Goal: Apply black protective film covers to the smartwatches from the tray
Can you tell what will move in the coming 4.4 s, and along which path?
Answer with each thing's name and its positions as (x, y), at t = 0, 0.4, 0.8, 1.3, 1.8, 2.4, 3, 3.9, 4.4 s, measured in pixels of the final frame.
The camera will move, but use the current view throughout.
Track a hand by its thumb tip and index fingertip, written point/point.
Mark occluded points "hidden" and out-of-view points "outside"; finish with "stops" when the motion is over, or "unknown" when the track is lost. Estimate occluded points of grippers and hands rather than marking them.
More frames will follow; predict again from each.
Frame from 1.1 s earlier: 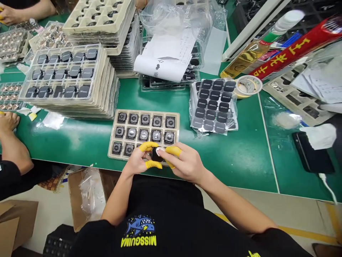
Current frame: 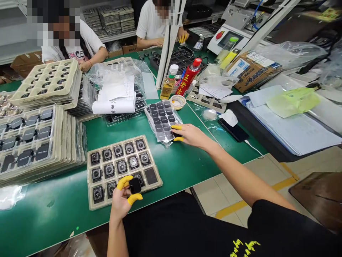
black smartwatch body: (135, 186) (135, 186) (136, 186) (137, 186) (137, 186) (154, 205) (186, 217) (177, 227) (163, 228)
clear backing sheet of film covers: (163, 120) (163, 120) (163, 121) (164, 123) (170, 121) (301, 229) (240, 211) outside outside
left hand: (141, 195)/(130, 178) (142, 195)/(133, 179) (142, 197)/(135, 179) (143, 198)/(135, 179) (144, 198)/(134, 179) (156, 223)/(154, 191) (196, 249)/(177, 201) outside/(170, 207) outside/(158, 206)
right hand: (174, 137)/(169, 132) (176, 135)/(170, 133) (178, 132)/(174, 132) (178, 126)/(181, 128) (192, 119)/(187, 119) (231, 166)/(225, 171) (197, 177)/(188, 183) (192, 206)/(181, 207) (190, 213)/(176, 196)

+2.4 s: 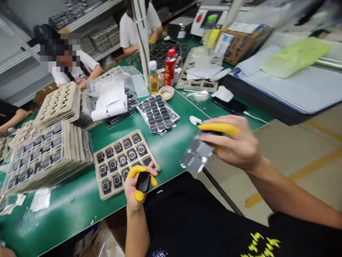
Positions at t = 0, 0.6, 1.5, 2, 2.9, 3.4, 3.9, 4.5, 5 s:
black smartwatch body: (143, 181) (168, 186) (165, 197) (156, 202) (153, 193) (157, 189) (154, 188) stops
clear backing sheet of film covers: (197, 153) (183, 161) (176, 202) (168, 201) (174, 180) (170, 184) (170, 192) (165, 201) (155, 196)
black protective film cover: hidden hidden hidden hidden (171, 168) (171, 168) (168, 171) (169, 175) (162, 168)
left hand: (142, 192)/(146, 172) (171, 205)/(164, 177) (166, 228)/(162, 184) (162, 229)/(152, 186) (158, 211)/(148, 183) (162, 203)/(152, 180) (159, 203)/(151, 181) (164, 204)/(154, 182) (162, 201)/(150, 180)
right hand: (208, 138)/(199, 142) (182, 155)/(173, 161) (170, 176)/(165, 179) (174, 184)/(160, 171) (164, 170)/(171, 166) (172, 165)/(166, 165) (172, 164)/(166, 169) (171, 167)/(172, 170) (171, 169)/(167, 164)

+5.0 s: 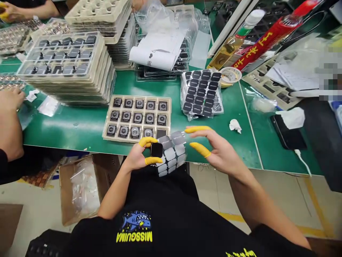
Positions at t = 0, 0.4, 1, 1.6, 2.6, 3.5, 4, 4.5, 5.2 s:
black smartwatch body: (157, 150) (156, 150) (154, 148) (152, 144) (156, 144) (155, 144) (154, 144) (156, 143) (152, 139)
clear backing sheet of film covers: (172, 153) (176, 156) (173, 154) (170, 148) (170, 156) (169, 158) (167, 158) (169, 164) (168, 162)
black protective film cover: (178, 138) (179, 140) (177, 141) (189, 137) (157, 146) (156, 146) (155, 146) (157, 147) (153, 145)
left hand: (162, 163)/(156, 142) (160, 169)/(157, 144) (157, 167)/(156, 143) (159, 168)/(154, 139) (157, 169)/(154, 140) (156, 169)/(154, 140) (157, 169)/(153, 140) (158, 166)/(155, 141) (154, 147)/(152, 139)
right hand: (189, 144)/(187, 138) (176, 140)/(176, 133) (178, 135)/(175, 136) (193, 135)/(195, 133) (158, 142)/(162, 145) (157, 142)/(160, 146) (158, 143)/(158, 141) (153, 147)/(154, 141) (161, 135)/(158, 137)

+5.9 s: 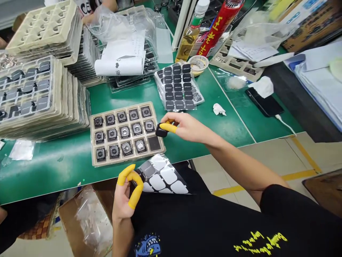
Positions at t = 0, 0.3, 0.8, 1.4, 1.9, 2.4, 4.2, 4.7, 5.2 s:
black smartwatch body: (161, 131) (157, 138) (154, 143) stops
small white wipe: (219, 109) (219, 109) (219, 109) (219, 109) (219, 109) (219, 109) (221, 103) (156, 159) (148, 151)
clear backing sheet of film covers: (162, 176) (137, 177) (136, 180) (145, 176) (152, 186) (156, 181) hidden (159, 172) (156, 171)
black protective film cover: (161, 131) (157, 138) (155, 144) stops
black smartwatch body: (150, 126) (150, 126) (150, 126) (154, 130) (139, 163) (144, 170) hidden (145, 165) (142, 166)
black protective film cover: (148, 168) (128, 176) (131, 177) (142, 165) hidden hidden hidden (158, 166) (154, 165)
left hand: (140, 186)/(134, 167) (119, 197)/(111, 180) (119, 197)/(112, 182) (139, 176)/(133, 160) (141, 170)/(141, 159) (148, 181)/(141, 155) unknown
right hand: (161, 126)/(162, 128) (156, 135)/(156, 138) (148, 127)/(150, 124) (147, 136)/(146, 127) (136, 167)/(140, 160) (142, 163)/(146, 162) (220, 102)/(219, 101) (169, 157)/(160, 160) (154, 155)/(147, 157)

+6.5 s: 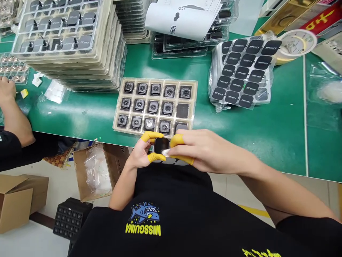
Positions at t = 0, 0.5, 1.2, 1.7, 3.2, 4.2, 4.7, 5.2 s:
small white wipe: (166, 152) (157, 149) (164, 134) (161, 135) (160, 149) (241, 131) stops
clear backing sheet of film covers: (174, 160) (170, 163) (171, 159) (169, 159) (168, 160) (191, 154) (186, 158) (183, 158)
black smartwatch body: (161, 146) (160, 146) (160, 146) (158, 146) (156, 148) (163, 153) stops
left hand: (164, 163)/(161, 136) (165, 163)/(163, 137) (162, 161)/(159, 138) (161, 163)/(157, 138) (161, 163)/(157, 138) (167, 173)/(162, 144) (165, 174)/(162, 144) (163, 173)/(162, 145)
right hand: (177, 149)/(167, 152) (168, 149)/(159, 148) (173, 137)/(167, 139) (171, 139)/(164, 141) (173, 149)/(162, 151) (232, 137)/(234, 124) (187, 154)/(189, 155) (183, 151)/(185, 154)

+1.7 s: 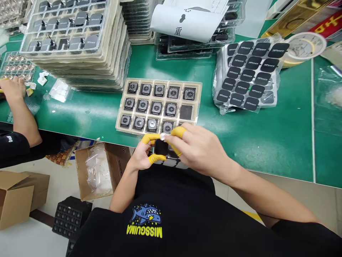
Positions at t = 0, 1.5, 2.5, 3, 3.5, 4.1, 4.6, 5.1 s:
small white wipe: (164, 136) (163, 150) (246, 133) stops
clear backing sheet of film covers: (172, 160) (171, 161) (195, 156) (189, 159) (186, 160) (189, 162) (187, 151) (186, 160)
black smartwatch body: (161, 147) (159, 149) (166, 155) (166, 156) (165, 156) (169, 157) (167, 146) (170, 148)
black protective film cover: hidden hidden (184, 154) (182, 153) (181, 155) (184, 155) (207, 142) (173, 148)
left hand: (163, 164)/(160, 139) (164, 164)/(160, 139) (169, 175)/(165, 145) (168, 175)/(165, 145) (167, 174)/(165, 146) (171, 175)/(168, 145) (170, 163)/(164, 137) (172, 168)/(168, 137)
right hand: (175, 140)/(167, 142) (177, 151)/(166, 152) (237, 140)/(239, 127) (190, 156)/(193, 157) (187, 153)/(188, 156) (187, 147)/(185, 151) (207, 156)/(212, 159) (175, 145)/(179, 149)

